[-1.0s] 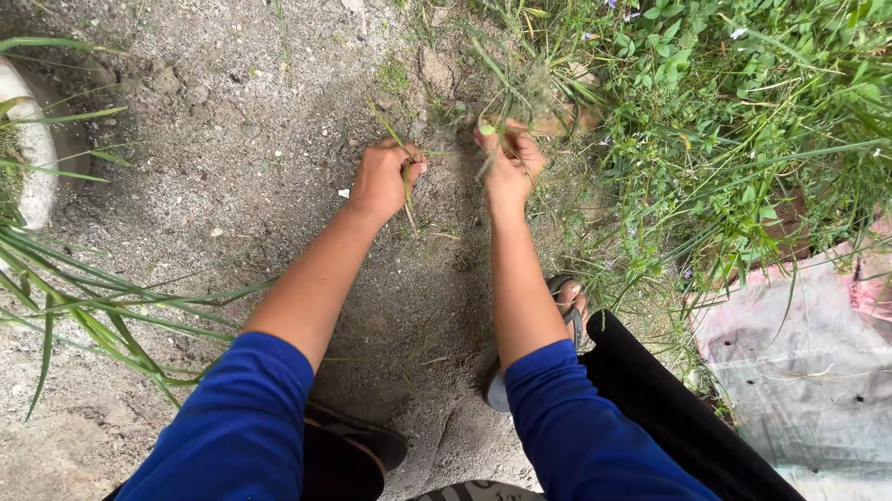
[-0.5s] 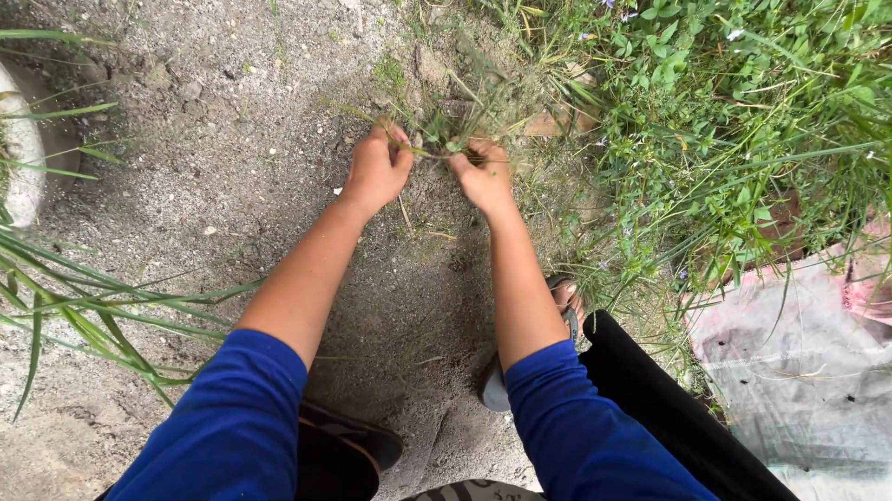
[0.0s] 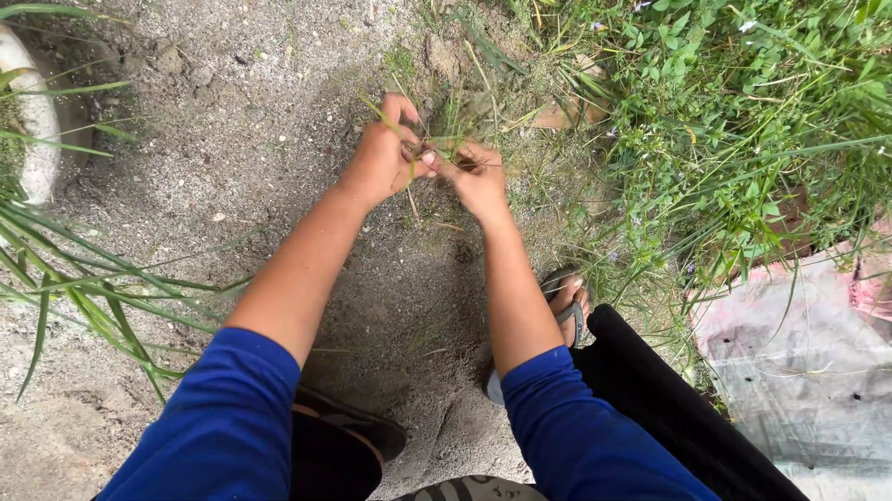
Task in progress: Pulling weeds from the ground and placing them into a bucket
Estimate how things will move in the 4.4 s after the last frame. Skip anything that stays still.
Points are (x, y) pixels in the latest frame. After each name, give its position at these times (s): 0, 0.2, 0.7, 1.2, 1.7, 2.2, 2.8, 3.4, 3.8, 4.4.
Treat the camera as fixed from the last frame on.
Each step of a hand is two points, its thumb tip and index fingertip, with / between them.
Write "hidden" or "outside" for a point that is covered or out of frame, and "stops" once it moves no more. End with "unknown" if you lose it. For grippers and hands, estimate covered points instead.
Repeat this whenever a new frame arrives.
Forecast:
bunch of green weeds: (457, 153) (460, 130) (444, 211) (464, 201) (487, 192) (562, 217) (567, 194) (597, 198) (549, 209) (546, 195)
left hand: (430, 162)/(416, 122) (418, 172)/(408, 128) (403, 212)/(411, 196) (410, 209)/(415, 199) (420, 194)/(428, 187) (451, 196)/(458, 193) (500, 192)/(512, 183) (512, 176)/(532, 165) (487, 191)/(495, 183) (455, 181)/(468, 162)
right hand: (426, 161)/(436, 150) (444, 147)/(448, 141) (427, 226)/(435, 204) (442, 203)/(449, 199) (462, 193)/(471, 184) (541, 199)/(543, 206) (525, 187)/(554, 187) (565, 177)/(581, 189) (512, 215)/(535, 190) (556, 190)/(555, 184)

